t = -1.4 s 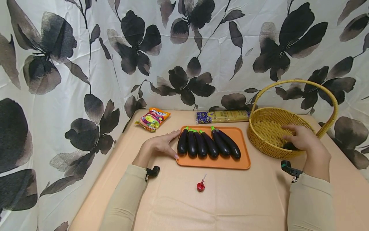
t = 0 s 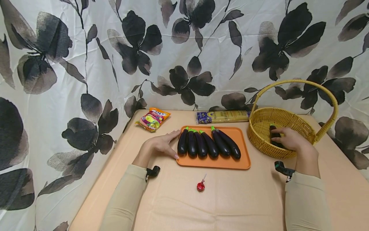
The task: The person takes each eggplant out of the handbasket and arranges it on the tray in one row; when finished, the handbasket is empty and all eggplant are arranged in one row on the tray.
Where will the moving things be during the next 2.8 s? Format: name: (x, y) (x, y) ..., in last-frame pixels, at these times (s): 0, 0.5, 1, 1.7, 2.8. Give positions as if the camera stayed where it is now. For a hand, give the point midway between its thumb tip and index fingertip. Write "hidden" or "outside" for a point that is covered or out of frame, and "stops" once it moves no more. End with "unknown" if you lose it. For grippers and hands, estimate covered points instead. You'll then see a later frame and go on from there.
dark purple eggplant: (276, 137) (278, 127) (277, 124) (246, 132) (238, 143)
right hand: (272, 136) (275, 127) (279, 121) (244, 132) (234, 143)

